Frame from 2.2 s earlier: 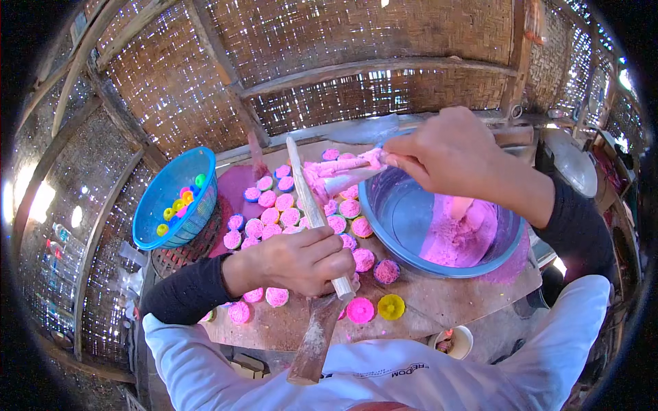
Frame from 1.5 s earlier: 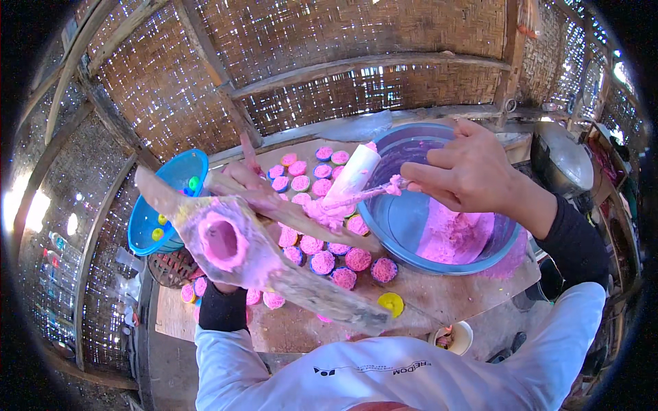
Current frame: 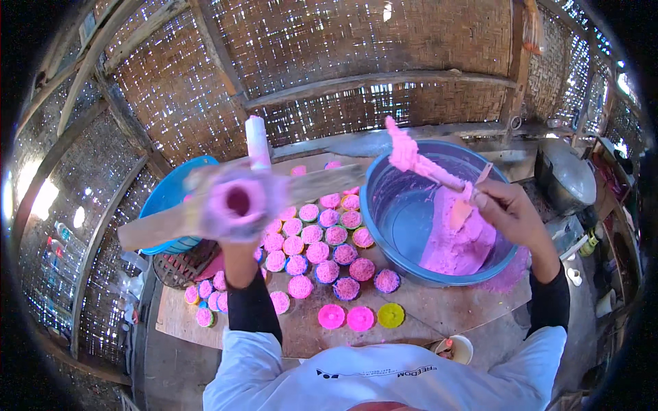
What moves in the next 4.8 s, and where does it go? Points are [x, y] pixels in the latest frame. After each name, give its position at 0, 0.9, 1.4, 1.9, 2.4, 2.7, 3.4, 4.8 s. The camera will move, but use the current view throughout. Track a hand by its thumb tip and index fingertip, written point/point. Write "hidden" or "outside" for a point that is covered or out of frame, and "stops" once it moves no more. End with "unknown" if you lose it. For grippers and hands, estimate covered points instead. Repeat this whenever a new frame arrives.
wooden press half with brass barrel: [239, 202] [273, 199] [302, 197] [304, 183] [294, 247] [291, 252] [259, 256] [331, 218]
wooden press handle with white plunger: [262, 164] [252, 173] [267, 181] [278, 167] [290, 195] [289, 200] [264, 210] [296, 177]
wooden-handled knife: [463, 188] [365, 251] [349, 262] [393, 254] [467, 162] [453, 169] [459, 205] [413, 258]
left hand: [224, 190]/[220, 172] [289, 204]/[280, 183] [311, 203]/[298, 193] [297, 184]/[290, 167] [271, 213]/[260, 204] [266, 217]/[254, 209] [248, 229]/[236, 214] [339, 215]/[335, 192]
right hand: [480, 199]/[472, 198] [396, 273]/[395, 263] [364, 278]/[361, 266] [414, 265]/[412, 256] [451, 176]/[453, 177] [443, 188]/[445, 186] [447, 221]/[451, 221] [377, 256]/[373, 233]

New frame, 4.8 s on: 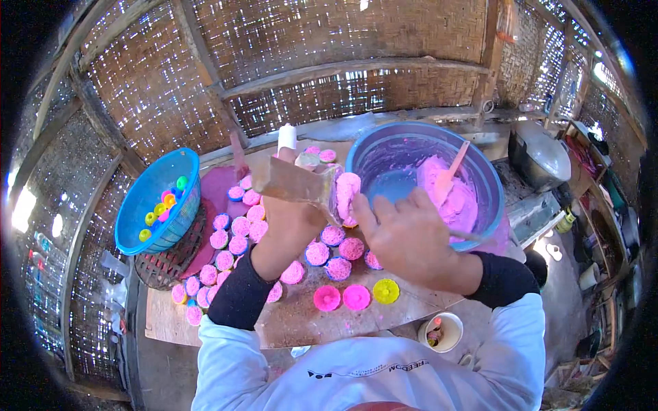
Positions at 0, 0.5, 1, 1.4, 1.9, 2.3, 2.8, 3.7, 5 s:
wooden press half with brass barrel: [324, 192] [279, 194] [263, 166] [181, 230] [249, 259] [293, 302] [349, 318] [314, 274] [309, 288]
wooden press handle with white plunger: [287, 154] [252, 163] [232, 156] [266, 255] [377, 268] [359, 293] [395, 305] [336, 248] [325, 272]
wooden-handled knife: [411, 221] [358, 201] [386, 226] [476, 223] stops
left hand: [331, 189]/[327, 166] [298, 177]/[284, 167] [231, 166]/[240, 149] [206, 238]/[196, 207] [267, 266]/[257, 248] [312, 325]/[302, 292] [368, 335]/[352, 314] [255, 264]/[267, 199] [251, 244]/[261, 250]
right hand: [376, 224]/[370, 201] [378, 220]/[378, 211] [404, 242]/[402, 235] [365, 230]/[360, 218] [380, 272]/[363, 251] [338, 344]/[356, 256] [381, 352]/[385, 278] [393, 283]/[373, 281] [356, 281]/[383, 299]

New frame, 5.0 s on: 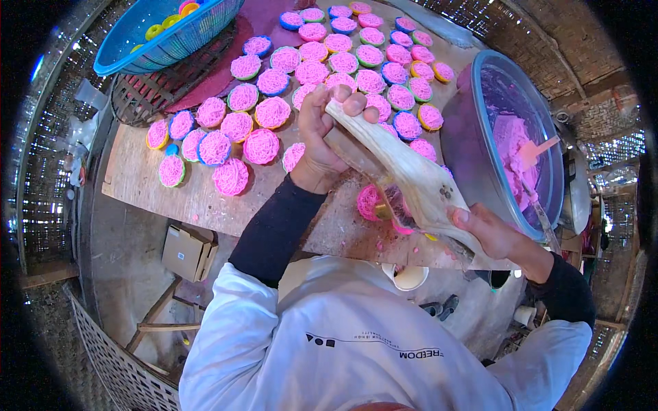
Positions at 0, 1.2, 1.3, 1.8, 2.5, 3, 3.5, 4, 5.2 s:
wooden press half with brass barrel: [386, 190] [389, 197] [393, 197] [409, 172] [517, 234] [421, 208] [411, 197] [411, 198] hidden
wooden press handle with white plunger: [422, 180] [420, 186] [429, 190] [444, 178] [556, 211] [448, 209] [444, 203] [444, 205] [365, 163]
left hand: [320, 85]/[337, 101] [308, 67]/[335, 85] [321, 58]/[366, 64] [383, 166]/[387, 157] unknown
right hand: [453, 213]/[446, 241] [444, 216]/[445, 239] [451, 220]/[445, 236] [461, 214]/[444, 222] [539, 245]/[484, 233] [463, 230]/[460, 251] [461, 227]/[467, 245] [457, 230]/[465, 239] [473, 217]/[441, 212]

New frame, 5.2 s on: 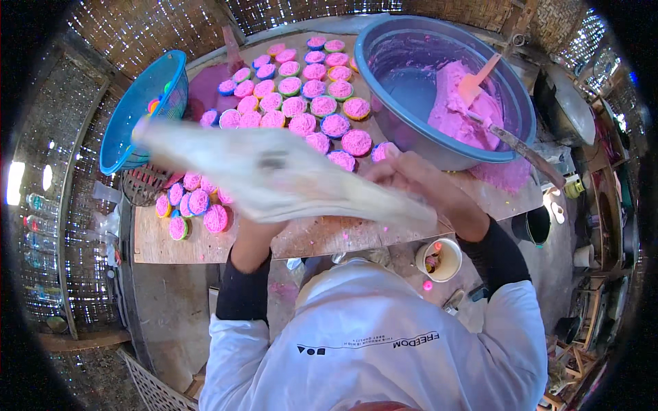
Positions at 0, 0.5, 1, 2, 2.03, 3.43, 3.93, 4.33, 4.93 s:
wooden press half with brass barrel: hidden [173, 241] [173, 259] [173, 247] [173, 247] [173, 240] [171, 243] [158, 262] [141, 290]
wooden press handle with white plunger: [276, 170] [190, 207] [202, 211] [211, 205] [211, 205] [218, 200] [214, 202] [192, 220] [156, 247]
pink plastic mold: [323, 199] [323, 199] [323, 199] [323, 199] [323, 199] [323, 199] [320, 200] [320, 201] [248, 161]
left hand: [294, 195]/[275, 164] [220, 205]/[199, 191] [225, 199]/[202, 187] [239, 208]/[215, 194] [239, 207]/[215, 193] [241, 201]/[214, 186] [237, 201]/[209, 185] [213, 218]/[187, 207] [173, 235]/[145, 232]
right hand: [376, 169]/[363, 181] [391, 196]/[380, 188] [351, 192]/[348, 188] [351, 186]/[344, 184] [351, 187]/[344, 185] [357, 204]/[346, 202] [338, 214]/[315, 178] [331, 216]/[306, 179] [263, 173]/[234, 149]

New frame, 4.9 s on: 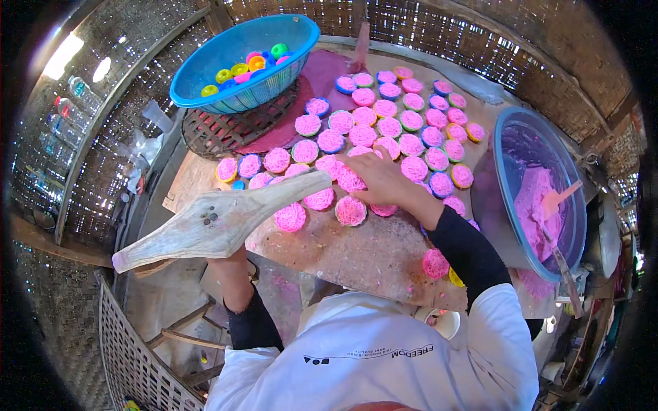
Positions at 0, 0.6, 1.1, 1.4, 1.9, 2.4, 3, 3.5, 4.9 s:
wooden press half with brass barrel: [175, 261] [290, 284] [437, 288] [442, 276] [436, 108] [446, 124] [524, 141] [501, 116] [280, 35]
wooden press handle with white plunger: [214, 221] [310, 205] [529, 268] [559, 350] [554, 130] [476, 73] [517, 87] [493, 66] [400, 40]
wooden-handled knife: [560, 262] [560, 262] [560, 262] [560, 262] [560, 262] [575, 245] [572, 228] [535, 175] [577, 247]
left hand: [240, 216]/[206, 199] [357, 225]/[358, 200] [450, 256]/[459, 246] [428, 298]/[448, 264] [491, 107]/[486, 52] [462, 91]/[432, 65] [523, 147]/[538, 114] [508, 93]/[496, 80] [370, 22]/outside
right hand: [356, 194]/[340, 157] [403, 180]/[405, 170] [521, 257]/[539, 222] [555, 350]/[571, 341] [566, 222]/[569, 212] [580, 254]/[578, 251] [555, 207]/[559, 185] [544, 206]/[548, 195] [543, 215]/[543, 217]

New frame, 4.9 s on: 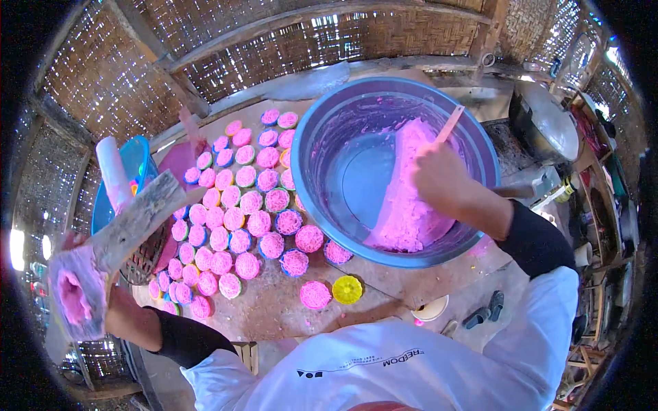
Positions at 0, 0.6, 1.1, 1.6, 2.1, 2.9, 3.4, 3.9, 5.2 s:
wooden press half with brass barrel: [78, 293] [96, 329] [94, 354] [128, 310] [236, 284] [310, 311] [286, 317] [299, 299] [342, 276]
wooden press handle with white plunger: [123, 206] [114, 268] [134, 295] [208, 338] [379, 350] [333, 321] [313, 316] [319, 294] [372, 283]
left hand: [85, 265]/[66, 243] [107, 314]/[99, 307] [98, 333]/[83, 313] [137, 277]/[150, 264] [257, 292]/[253, 278] [314, 332]/[319, 298] [198, 219]/[221, 222] [244, 210]/[250, 229] [312, 304]/[311, 274]
right hand: [419, 182]/[422, 183] [382, 191]/[381, 190] [366, 213]/[366, 213] [256, 292]/[246, 294] [380, 361]/[372, 313] [311, 383]/[339, 319] [370, 337]/[358, 331] [345, 317]/[363, 320] [375, 317]/[382, 313]

